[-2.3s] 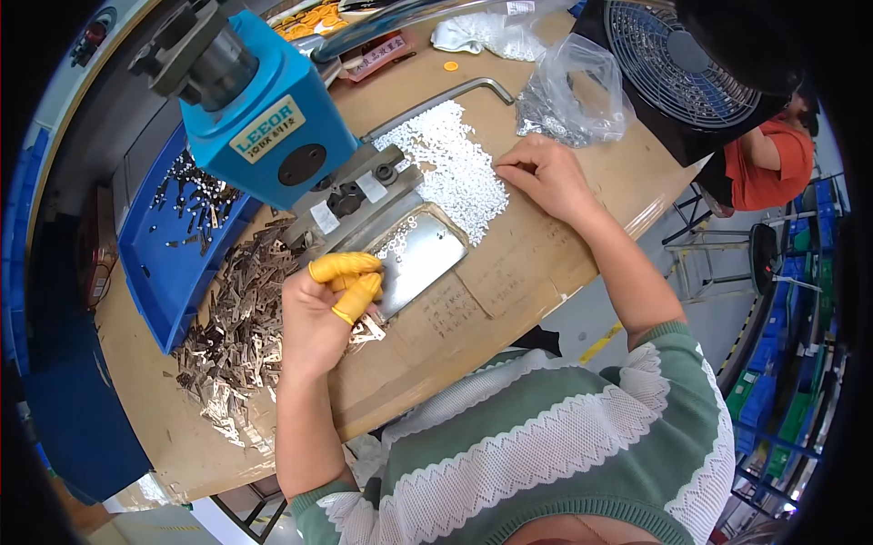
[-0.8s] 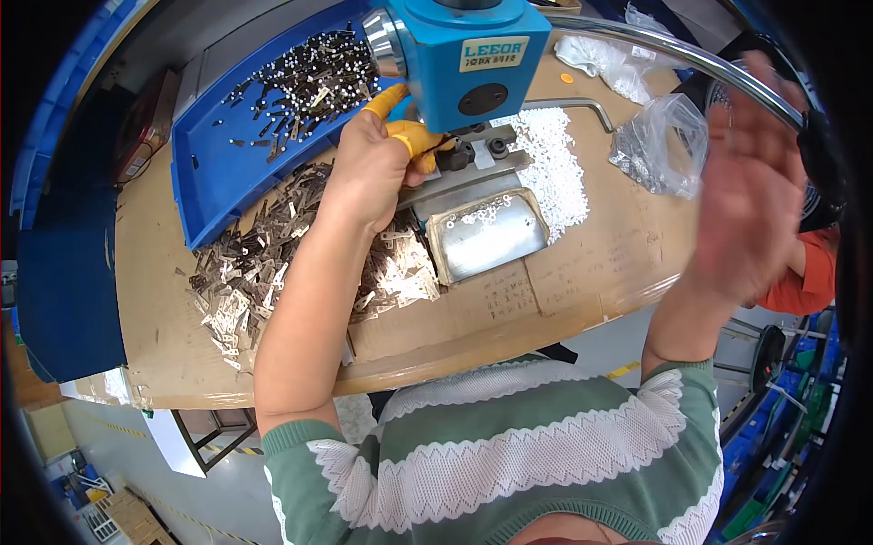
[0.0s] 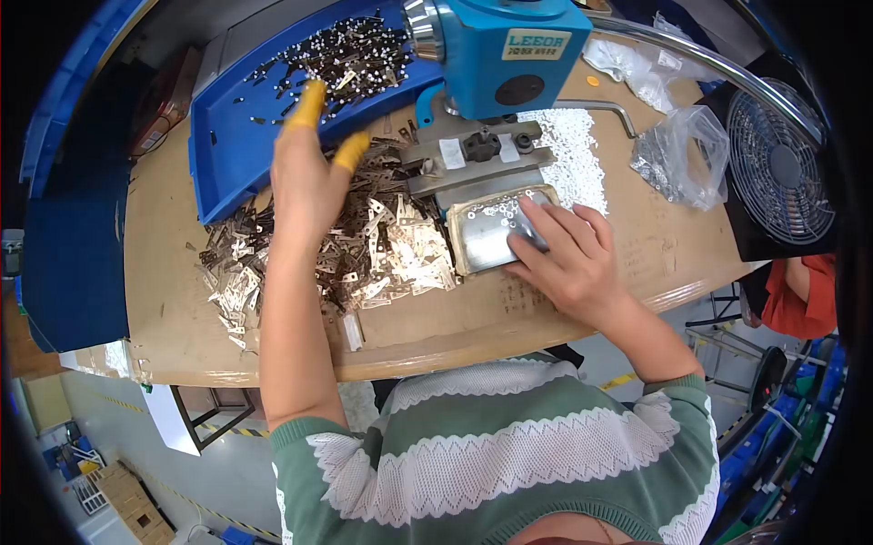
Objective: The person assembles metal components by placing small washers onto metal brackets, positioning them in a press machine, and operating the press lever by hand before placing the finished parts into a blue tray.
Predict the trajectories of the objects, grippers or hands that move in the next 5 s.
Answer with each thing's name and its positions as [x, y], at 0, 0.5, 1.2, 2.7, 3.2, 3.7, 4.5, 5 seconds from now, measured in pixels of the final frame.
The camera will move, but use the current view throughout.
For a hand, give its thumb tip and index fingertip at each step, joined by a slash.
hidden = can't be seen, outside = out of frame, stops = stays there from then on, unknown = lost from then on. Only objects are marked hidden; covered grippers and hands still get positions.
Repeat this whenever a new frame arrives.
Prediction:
chrome press lever with black knob: [730, 69] [730, 69] [730, 69] [730, 69] [627, 158] [739, 80] stops
small flat metal bracket: hidden hidden [440, 167] [477, 136] [472, 135] hidden hidden hidden
small flat metal bracket: hidden hidden hidden hidden hidden hidden [391, 164] [513, 257]
left hand: [365, 136]/[332, 89] [375, 180]/[374, 149] [429, 176]/[429, 155] [457, 135]/[442, 88] [460, 125]/[451, 96] [377, 170]/[364, 132] [385, 173]/[373, 129] [502, 256]/[511, 233]
right hand: [523, 266]/[529, 238] [493, 127]/[491, 135] [517, 144]/[515, 129] [602, 144]/[609, 128] [698, 298]/[681, 263] [539, 261]/[544, 237] [485, 131]/[487, 132] [544, 249]/[550, 235]

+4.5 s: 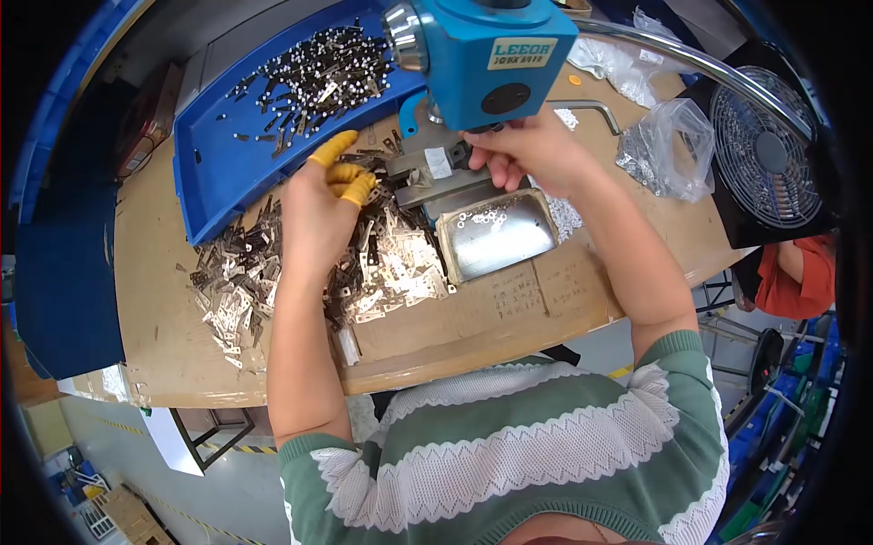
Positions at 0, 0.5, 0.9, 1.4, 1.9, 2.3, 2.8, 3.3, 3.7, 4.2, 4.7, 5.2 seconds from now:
chrome press lever with black knob: [720, 71] [720, 71] [720, 71] [720, 71] [720, 71] [720, 71] [613, 154] [726, 74] stops
small flat metal bracket: [377, 177] [504, 264] [488, 221] [472, 203] [479, 184] [460, 138] [466, 140] hidden hidden hidden hidden hidden
small flat metal bracket: hidden hidden hidden hidden hidden hidden hidden hidden hidden [399, 177] [420, 197] [451, 204]
left hand: [371, 186]/[357, 142] [493, 265]/[501, 241] [479, 226]/[483, 209] [468, 211]/[453, 167] [458, 186]/[435, 133] [442, 134]/[423, 92] [451, 138]/[436, 102] [363, 191]/[342, 149] [366, 192]/[365, 162] [388, 188]/[357, 134] [408, 203]/[411, 183] [441, 211]/[442, 190]
right hand: [469, 140]/[471, 139] [535, 255]/[540, 241] [600, 180]/[603, 179] [517, 190]/[521, 180] [510, 190]/[512, 181] [821, 232]/[808, 134] [679, 290]/[661, 254] [531, 261]/[532, 254] [520, 229]/[527, 224] [492, 145]/[487, 143] [515, 142]/[516, 131] [584, 139]/[586, 137]

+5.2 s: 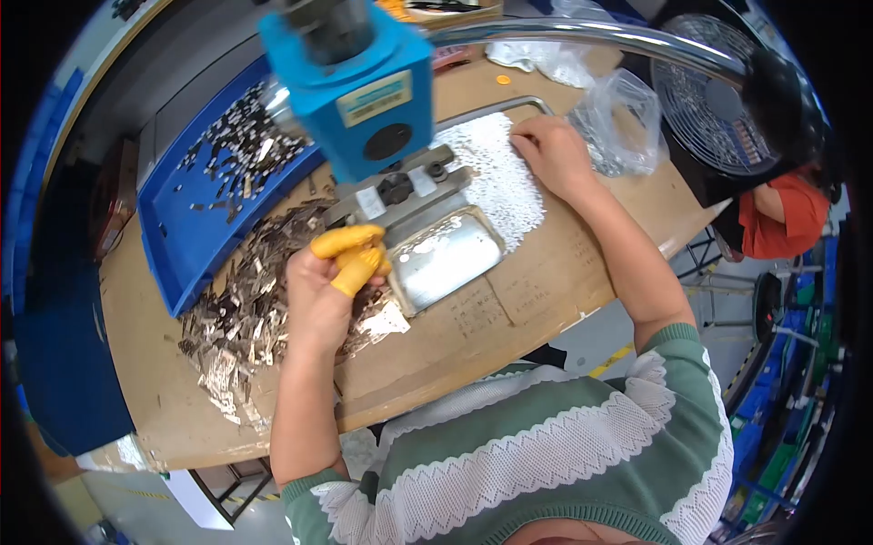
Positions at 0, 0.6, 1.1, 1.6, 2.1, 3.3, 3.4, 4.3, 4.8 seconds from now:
chrome press lever with black knob: [641, 40] [641, 40] [641, 40] [641, 40] [539, 149] [637, 33] stops
small flat metal bracket: [383, 244] [396, 245] [401, 238] [381, 178] [386, 174] hidden hidden hidden hidden
small flat metal bracket: hidden hidden hidden hidden hidden hidden [305, 230] [406, 247] [411, 244]
left hand: [374, 253]/[373, 232] [387, 262]/[361, 204] [390, 255]/[357, 191] [360, 176]/[338, 137] [361, 186]/[338, 143] [305, 244]/[300, 206] [299, 238]/[293, 199] [394, 252]/[398, 237] [401, 250]/[404, 234]
right hand: [517, 140]/[519, 137] [407, 238]/[407, 232] [419, 236]/[417, 228] [653, 121]/[673, 43] [622, 287]/[610, 242] [389, 170]/[391, 173] [389, 170]/[393, 173] [558, 201]/[558, 194] [544, 185]/[545, 181]

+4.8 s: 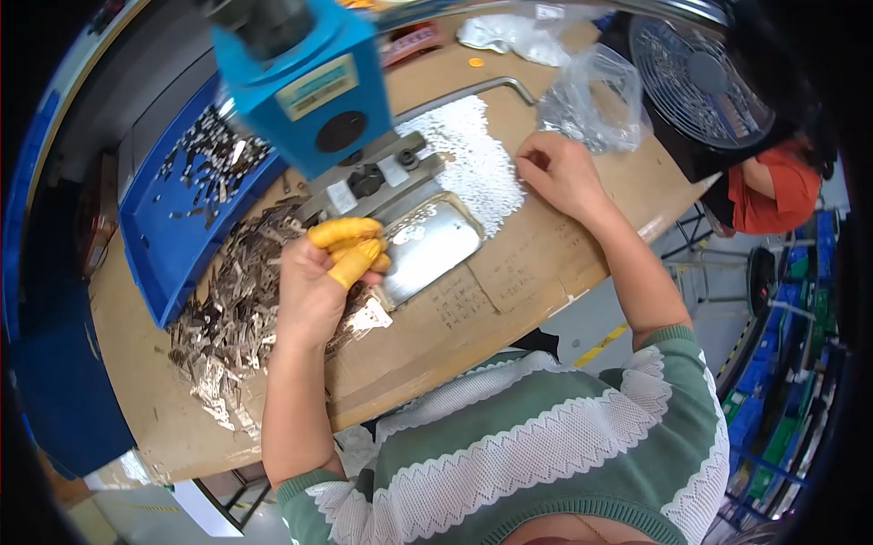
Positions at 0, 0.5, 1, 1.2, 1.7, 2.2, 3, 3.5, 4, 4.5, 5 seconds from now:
small flat metal bracket: [383, 237] [372, 228] [350, 176] [349, 170] [348, 172] hidden hidden hidden hidden hidden hidden
small flat metal bracket: hidden hidden hidden hidden hidden hidden [295, 219] [366, 222] [365, 225] [382, 214] [354, 179]
left hand: [373, 244]/[376, 227] [369, 238]/[343, 193] [335, 178]/[319, 145] [326, 178]/[306, 133] [321, 171]/[293, 135] [290, 267]/[281, 228] [284, 231]/[284, 206] [355, 232]/[356, 214] [361, 236]/[337, 192] [365, 228]/[330, 176] [337, 189]/[310, 144]
right hand: [522, 166]/[523, 162] [387, 222]/[384, 212] [452, 154]/[452, 137] [751, 136]/[709, 29] [598, 265]/[552, 223] [405, 200]/[407, 197] [515, 173]/[513, 167] [522, 171]/[518, 164] [385, 216]/[381, 210] [397, 214]/[394, 204] [424, 177]/[419, 155]

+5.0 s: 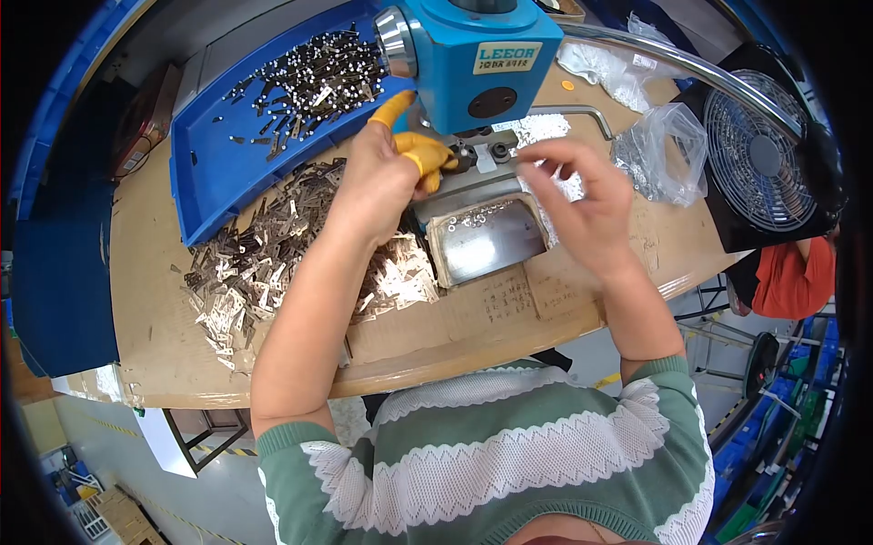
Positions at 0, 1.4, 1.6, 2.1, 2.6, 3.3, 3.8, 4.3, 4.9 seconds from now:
chrome press lever with black knob: [715, 75] [715, 75] [715, 75] [715, 75] [715, 75] [715, 75] [715, 75] [715, 75] [679, 111]
small flat metal bracket: hidden hidden [376, 182] [421, 195] [462, 223] [476, 221] [458, 202] [467, 203] [445, 145]
left hand: [439, 156]/[416, 108] [355, 206]/[358, 167] [364, 190]/[358, 146] [416, 204]/[398, 147] [462, 236]/[456, 185] [469, 231]/[472, 213] [448, 214]/[432, 163] [454, 198]/[436, 144] [431, 136]/[413, 99]
right hand: [533, 170]/[535, 150] [515, 269]/[517, 245] [516, 267]/[515, 249] [466, 137]/[463, 142] [477, 230]/[477, 222] [588, 210]/[591, 204] [478, 197]/[483, 191] [489, 205]/[493, 193] [815, 307]/[791, 223]

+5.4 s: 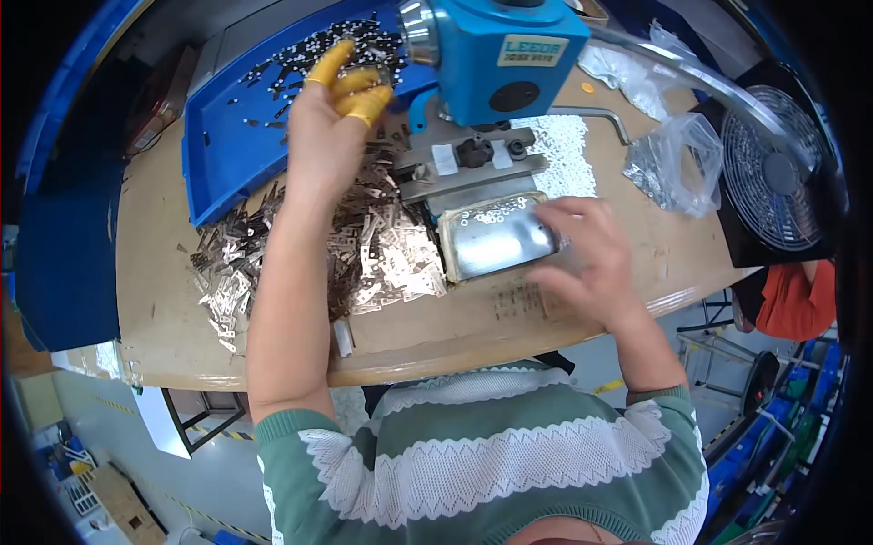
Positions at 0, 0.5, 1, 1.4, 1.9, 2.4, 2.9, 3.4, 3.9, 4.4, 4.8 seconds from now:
chrome press lever with black knob: [723, 89] [723, 89] [723, 89] [723, 89] [723, 89] [723, 89] [723, 89] [715, 117] [673, 154] [738, 88] [738, 88]
small flat metal bracket: hidden hidden [387, 167] [467, 209] [467, 201] [477, 201] [464, 141] [464, 138] [471, 138] hidden hidden
left hand: [394, 102]/[363, 60] [377, 196]/[375, 150] [375, 174]/[385, 154] [452, 209]/[459, 194] [465, 213]/[462, 169] [466, 218]/[457, 154] [450, 141]/[434, 93] [445, 129]/[436, 90] [444, 127]/[418, 85] [357, 202]/[363, 170] [377, 179]/[375, 131]
right hand: [549, 268]/[561, 217] [503, 169]/[503, 159] [504, 145]/[502, 138] [611, 235]/[613, 226] [537, 205]/[538, 199] [499, 199]/[506, 193] [570, 166]/[578, 150] [832, 339]/[833, 228] [665, 299]/[673, 228] [527, 270]/[537, 241] [497, 140]/[490, 144]

